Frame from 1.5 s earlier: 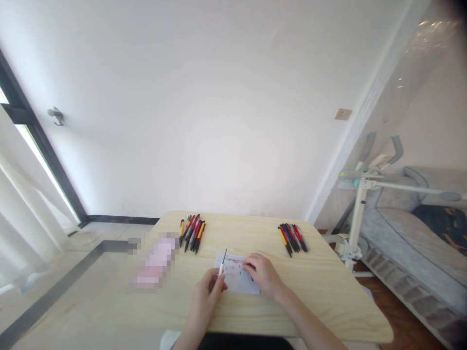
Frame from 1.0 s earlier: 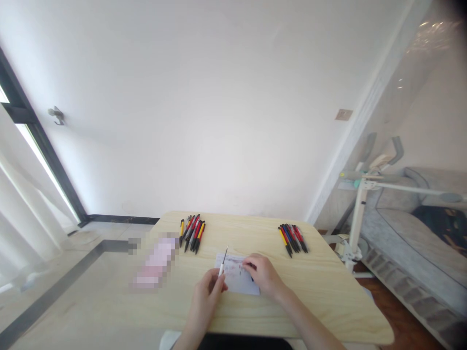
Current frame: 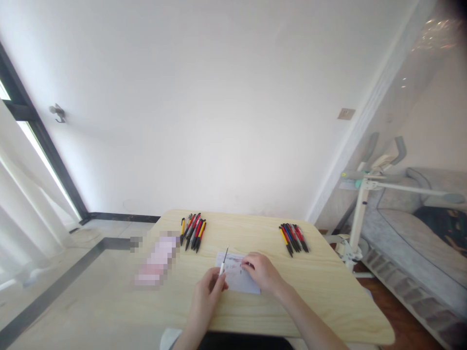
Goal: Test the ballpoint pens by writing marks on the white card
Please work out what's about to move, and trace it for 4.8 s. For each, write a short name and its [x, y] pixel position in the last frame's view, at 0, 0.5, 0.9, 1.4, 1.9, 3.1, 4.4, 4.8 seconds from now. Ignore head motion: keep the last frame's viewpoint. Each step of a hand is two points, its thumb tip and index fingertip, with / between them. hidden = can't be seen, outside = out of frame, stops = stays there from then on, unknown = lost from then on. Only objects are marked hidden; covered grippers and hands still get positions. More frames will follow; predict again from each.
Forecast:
white pen barrel with refill: [222, 270] [222, 270] [221, 270] [221, 270] [219, 270] [215, 278] stops
small pen spring: hidden hidden hidden hidden [241, 261] [230, 270] [231, 275] [231, 276]
left hand: [225, 276]/[225, 274] [225, 276]/[226, 274] [225, 275]/[226, 275] [225, 276]/[226, 274] [223, 275]/[224, 275] [226, 277]/[227, 282] stops
right hand: [243, 266]/[241, 269] [244, 266]/[241, 269] [244, 265]/[241, 269] [243, 266]/[240, 270] [243, 264]/[241, 263] [234, 267]/[232, 266] [236, 279]/[231, 277] [236, 280]/[231, 279]

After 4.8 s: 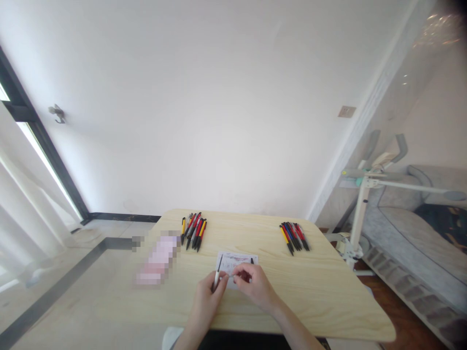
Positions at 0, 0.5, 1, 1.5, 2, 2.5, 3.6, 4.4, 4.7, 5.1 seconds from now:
small pen spring: [231, 275] [231, 277] [230, 274] [230, 274] [227, 274] [240, 260] [228, 258] [227, 260] [227, 260] [236, 260]
left hand: [228, 277]/[228, 283] [228, 278]/[227, 288] [226, 276]/[227, 283] [227, 276]/[227, 284] [226, 276]/[226, 286] [219, 274]/[226, 282] [228, 277]/[230, 286] stops
right hand: [237, 279]/[232, 278] [237, 281]/[232, 282] [235, 282]/[230, 276] [232, 277]/[230, 276] [231, 271]/[230, 272] [243, 258]/[243, 261] [231, 259]/[230, 260] [228, 259]/[228, 261] [230, 260]/[229, 262] [240, 258]/[241, 261]

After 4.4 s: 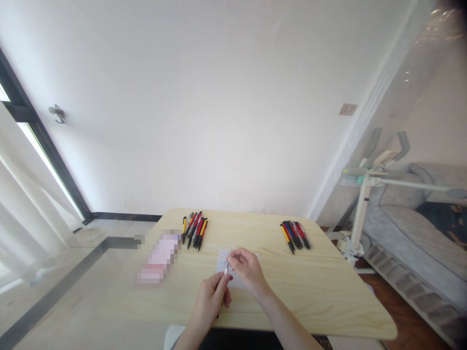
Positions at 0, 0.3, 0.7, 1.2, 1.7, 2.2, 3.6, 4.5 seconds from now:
small pen spring: [228, 259] [228, 259] [238, 258] [242, 256] [239, 248] [238, 248] [235, 249] [235, 250]
right hand: [230, 258]/[229, 260] [231, 259]/[230, 260] [241, 257]/[242, 259] [244, 256]/[244, 258] [242, 245]/[242, 248] [241, 247]/[240, 250] [238, 248]/[238, 250] [237, 248]/[237, 252]

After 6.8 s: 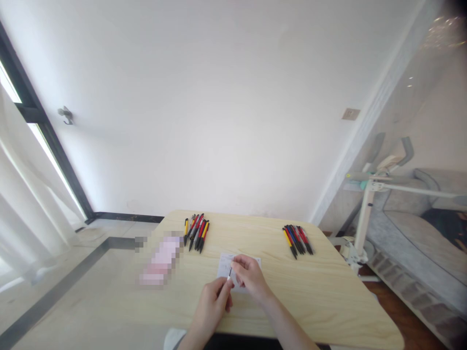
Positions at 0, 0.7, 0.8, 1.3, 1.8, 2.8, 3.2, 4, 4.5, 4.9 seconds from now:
left hand: [232, 281]/[234, 298] [232, 280]/[236, 292] [232, 280]/[237, 291] [232, 280]/[236, 291] [232, 280]/[236, 291] [225, 276]/[233, 285] stops
right hand: [231, 263]/[231, 268] [248, 260]/[247, 264] [255, 257]/[257, 264] [261, 265]/[255, 264] [260, 275]/[254, 278] [260, 280]/[255, 283] [261, 280]/[256, 283] stops

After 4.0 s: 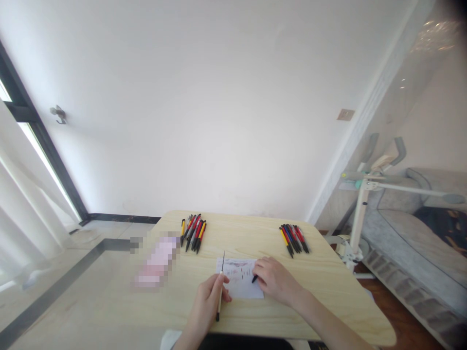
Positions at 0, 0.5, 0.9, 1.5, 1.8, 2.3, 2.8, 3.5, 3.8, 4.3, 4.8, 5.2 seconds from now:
black pen grip tip: [255, 278] [254, 276] [253, 276] [256, 273] [255, 263] [243, 255] [239, 248] [237, 244] [236, 245] [236, 245] [234, 248] [233, 251]
right hand: [260, 280]/[258, 282] [260, 279]/[256, 281] [259, 278]/[256, 283] [263, 277]/[256, 276] [259, 268]/[254, 265] [245, 255]/[247, 253] [240, 245]/[243, 243] [237, 242]/[240, 240] [236, 243]/[239, 241] [236, 242]/[239, 241] [235, 246]/[237, 244] [233, 249]/[236, 246]

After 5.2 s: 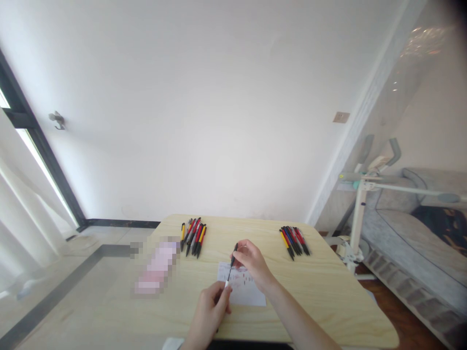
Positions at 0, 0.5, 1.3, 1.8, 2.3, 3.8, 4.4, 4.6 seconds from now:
black pen grip tip: [234, 255] [233, 260] [229, 269] [229, 270] [230, 270] [233, 274] [231, 270] [231, 270]
right hand: [234, 253]/[237, 250] [232, 258]/[233, 253] [229, 265]/[231, 263] [229, 269]/[230, 266] [229, 269]/[230, 268] [227, 266]/[236, 279] [237, 262]/[231, 263] [236, 264]/[228, 261]

